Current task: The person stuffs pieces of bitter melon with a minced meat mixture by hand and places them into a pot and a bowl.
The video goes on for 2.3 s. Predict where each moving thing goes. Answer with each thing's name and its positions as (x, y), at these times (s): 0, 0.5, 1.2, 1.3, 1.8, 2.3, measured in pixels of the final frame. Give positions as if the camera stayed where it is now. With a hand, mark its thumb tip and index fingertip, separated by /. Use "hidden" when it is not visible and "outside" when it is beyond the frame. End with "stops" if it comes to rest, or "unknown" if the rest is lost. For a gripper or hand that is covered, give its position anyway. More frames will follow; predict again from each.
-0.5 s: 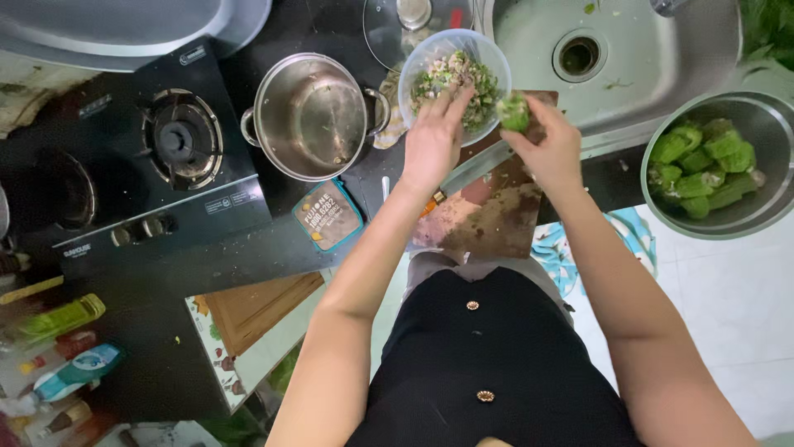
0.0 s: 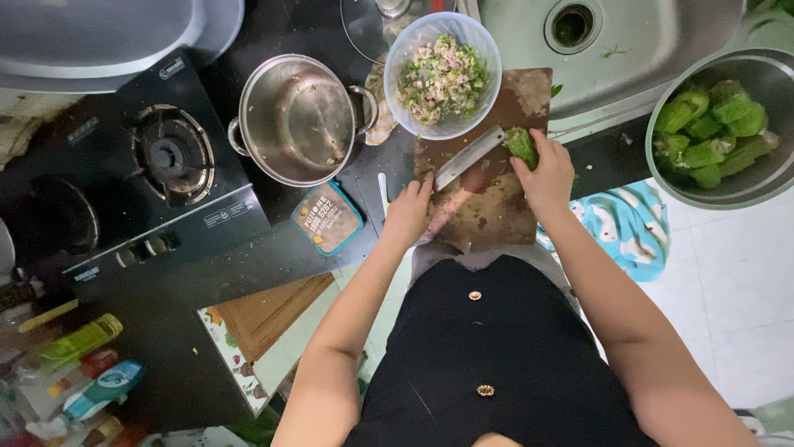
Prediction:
kitchen knife: (463, 161) (497, 172) (509, 158) (507, 159) (446, 178) (473, 177)
left hand: (428, 209)/(431, 174) (470, 205)/(464, 192) (488, 183)/(483, 175) (492, 179)/(485, 172) (435, 221)/(424, 215) (456, 212)/(448, 206)
right hand: (514, 161)/(533, 132) (520, 164)/(533, 149) (519, 168)/(530, 155) (518, 166)/(531, 155) (500, 172)/(529, 129) (504, 162)/(517, 129)

